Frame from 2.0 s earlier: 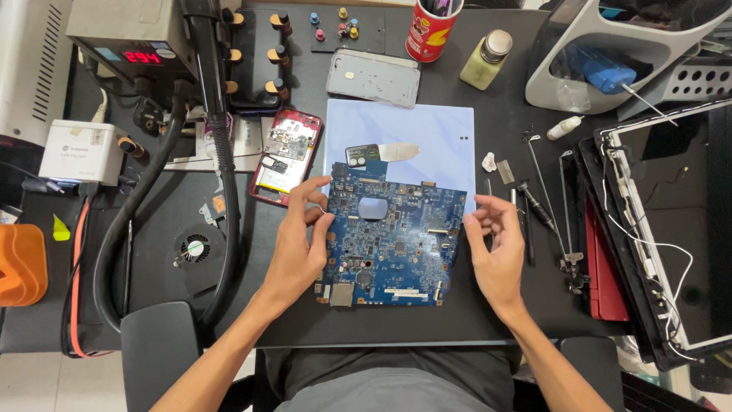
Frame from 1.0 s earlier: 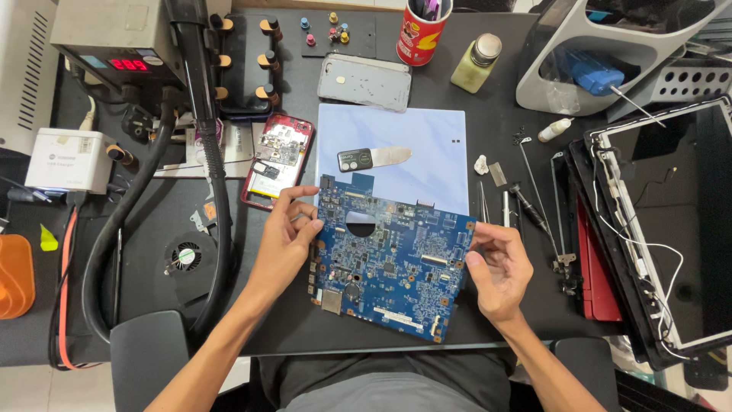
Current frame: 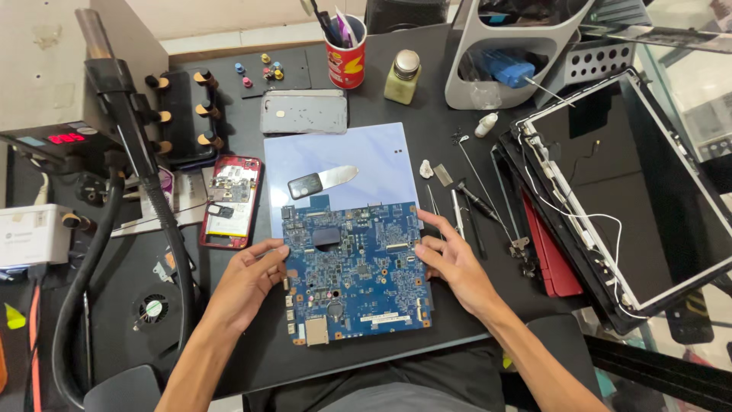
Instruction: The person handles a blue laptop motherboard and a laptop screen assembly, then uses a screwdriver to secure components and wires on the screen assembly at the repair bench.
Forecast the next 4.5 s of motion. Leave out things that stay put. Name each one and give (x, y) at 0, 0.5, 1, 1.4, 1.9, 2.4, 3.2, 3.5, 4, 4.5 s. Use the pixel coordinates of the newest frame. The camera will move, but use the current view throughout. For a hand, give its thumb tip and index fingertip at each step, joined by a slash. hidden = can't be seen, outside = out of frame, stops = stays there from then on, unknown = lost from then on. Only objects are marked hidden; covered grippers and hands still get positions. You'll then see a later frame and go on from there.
blue laptop motherboard: (356, 272) (355, 276) (350, 275) (351, 272) (353, 284) (345, 273) (354, 272) (402, 268) (438, 271) (452, 272)
left hand: (282, 251)/(288, 248) (276, 251)/(282, 254) (276, 251)/(279, 255) (278, 252)/(285, 251) (279, 252)/(288, 253) (272, 248)/(278, 246) (287, 245)/(291, 239) (342, 228)/(348, 226) (382, 222)/(385, 223) (396, 223)/(400, 224)
right hand: (418, 250)/(413, 215) (422, 248)/(409, 220) (419, 242)/(403, 226) (421, 248)/(414, 246) (425, 272)/(412, 258) (415, 246)/(402, 246) outside/(730, 293) outside/(717, 294) outside/(726, 285) outside/(718, 280)

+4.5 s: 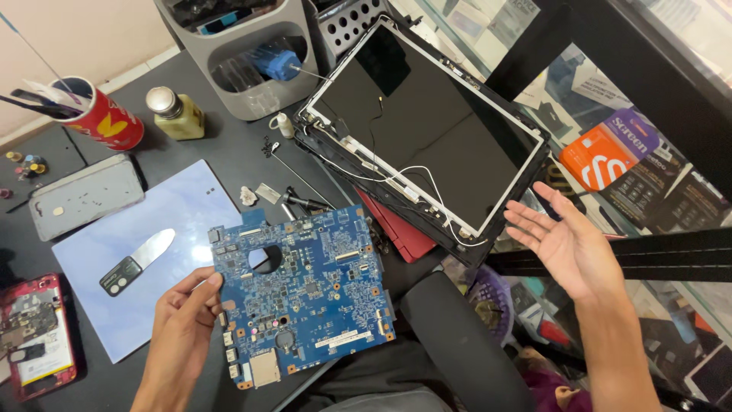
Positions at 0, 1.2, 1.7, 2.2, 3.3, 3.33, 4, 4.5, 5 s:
blue laptop motherboard: (303, 293) (286, 296) (274, 301) (317, 273) (372, 227) (370, 227) (263, 150) (405, 113) (435, 127)
laptop screen assembly: (423, 128) (423, 128) (423, 128) (423, 128) (447, 125) (447, 125) (523, 252) (548, 281) (538, 264)
left hand: (213, 279)/(225, 275) (190, 287)/(202, 281) (176, 294)/(188, 287) (225, 257)/(236, 251) (287, 190)/(295, 192) (285, 190)/(294, 193) (162, 125)/(178, 121) (345, 65)/(350, 76) (394, 88)/(397, 90)
right hand: (560, 196)/(533, 185) (561, 177)/(543, 175) (569, 175)/(552, 170) (569, 160)/(551, 158) (520, 162)/(543, 133) (523, 162)/(545, 133) (634, 270)/(621, 235) (669, 304)/(670, 277) (639, 280)/(641, 259)

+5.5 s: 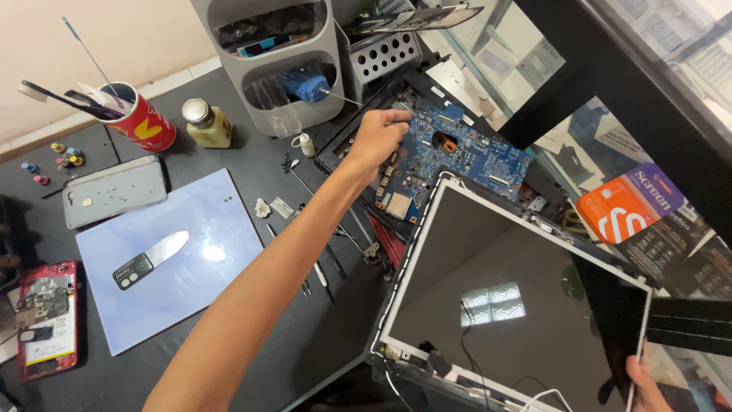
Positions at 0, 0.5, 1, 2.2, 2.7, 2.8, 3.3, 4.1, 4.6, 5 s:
blue laptop motherboard: (451, 166) (468, 163) stops
laptop screen assembly: (515, 303) (449, 290) (236, 348) (105, 377) (163, 378) (169, 374) (187, 347) (203, 331) (184, 324) (177, 336)
metal tweezers: hidden hidden hidden (286, 242) (301, 222) (291, 225) stops
silver craft knife: hidden hidden hidden (294, 241) (312, 228) (303, 229) (310, 236) stops
left hand: (407, 125)/(415, 113) (294, 244)/(317, 244) (67, 400)/(81, 368) outside outside outside/(33, 406) (49, 398)/(54, 371) (107, 387)/(74, 364) (120, 388)/(82, 360) (126, 390)/(92, 362)
right hand: (626, 340)/(629, 313) (558, 301)/(566, 263) (324, 288)/(317, 257) (284, 276)/(296, 277) (298, 252)/(314, 249) (289, 266)/(299, 259) (282, 298)/(291, 281) (301, 288)/(308, 267) (292, 284)/(299, 265) (326, 251)/(331, 242)

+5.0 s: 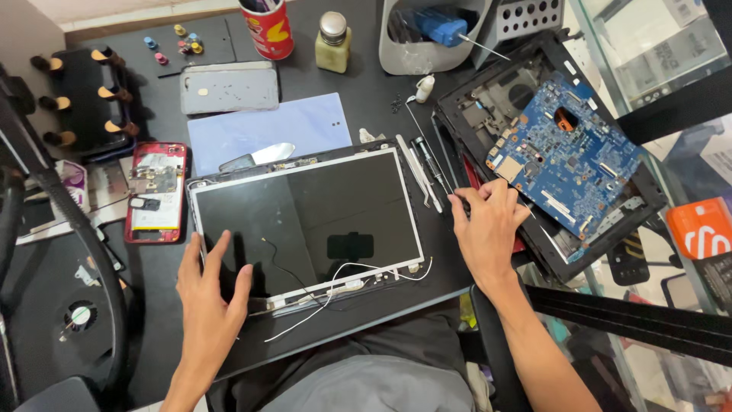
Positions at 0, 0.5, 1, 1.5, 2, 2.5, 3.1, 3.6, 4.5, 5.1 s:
long metal hinge bracket: (436, 158) (441, 164) (326, 224) (208, 263) (206, 267) (225, 241) (273, 229) (298, 224) (310, 218) (441, 194)
left hand: (248, 269)/(224, 234) (235, 266)/(219, 234) (153, 262)/(171, 247) (216, 274)/(213, 247) (185, 260)/(178, 234) (210, 267)/(222, 234) (257, 284)/(274, 280) (262, 290)/(254, 298) (312, 278)/(313, 286) (401, 297)/(422, 269)
right hand: (452, 200)/(459, 194) (453, 212)/(463, 211) (354, 256)/(361, 253) (222, 341)/(213, 323) (274, 336)/(262, 288) (253, 363)/(240, 323) (273, 313)/(257, 288) (284, 309)/(275, 298) (349, 301)/(334, 293) (465, 275)/(461, 269)

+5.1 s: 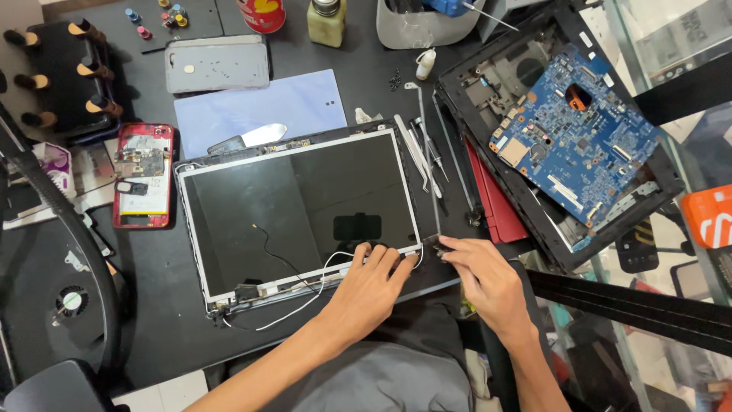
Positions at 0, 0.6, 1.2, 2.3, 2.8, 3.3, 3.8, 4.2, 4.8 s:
long metal hinge bracket: (431, 177) (432, 178) (415, 194) (411, 202) stops
left hand: (390, 285)/(411, 256) (387, 273)/(388, 261) (375, 303)/(393, 291) (383, 302)/(397, 284) (386, 302)/(402, 279) (394, 192)/(394, 163) (400, 174)/(398, 135) (399, 175)/(396, 135) (385, 124)/(380, 109)
right hand: (456, 262)/(452, 256) (450, 256)/(449, 250) (433, 270)/(432, 261) (439, 285)/(428, 268) (430, 280)/(424, 266) (429, 283)/(425, 270) (428, 281)/(424, 266) (412, 285)/(423, 264) (425, 246)/(426, 233)

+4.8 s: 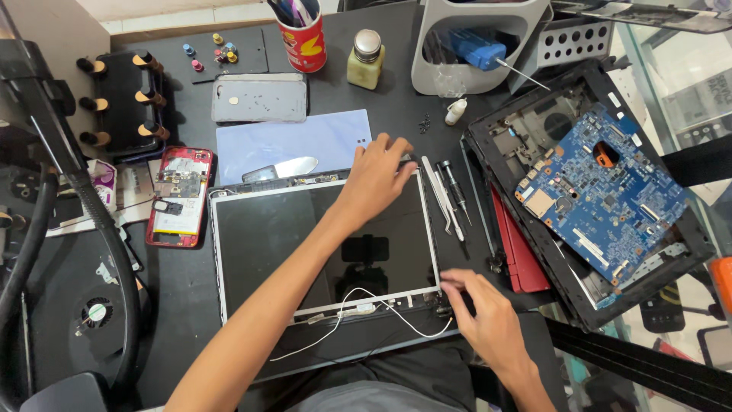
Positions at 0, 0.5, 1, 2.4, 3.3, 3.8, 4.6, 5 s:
left hand: (412, 166)/(407, 151) (421, 160)/(406, 155) (427, 155)/(415, 153) (410, 161)/(412, 155) (408, 165)/(409, 155) stops
right hand: (445, 289)/(447, 276) (430, 201)/(436, 180) (432, 201)/(424, 198) (426, 215)/(419, 197) (425, 215)/(419, 197) (427, 205)/(417, 200) stops

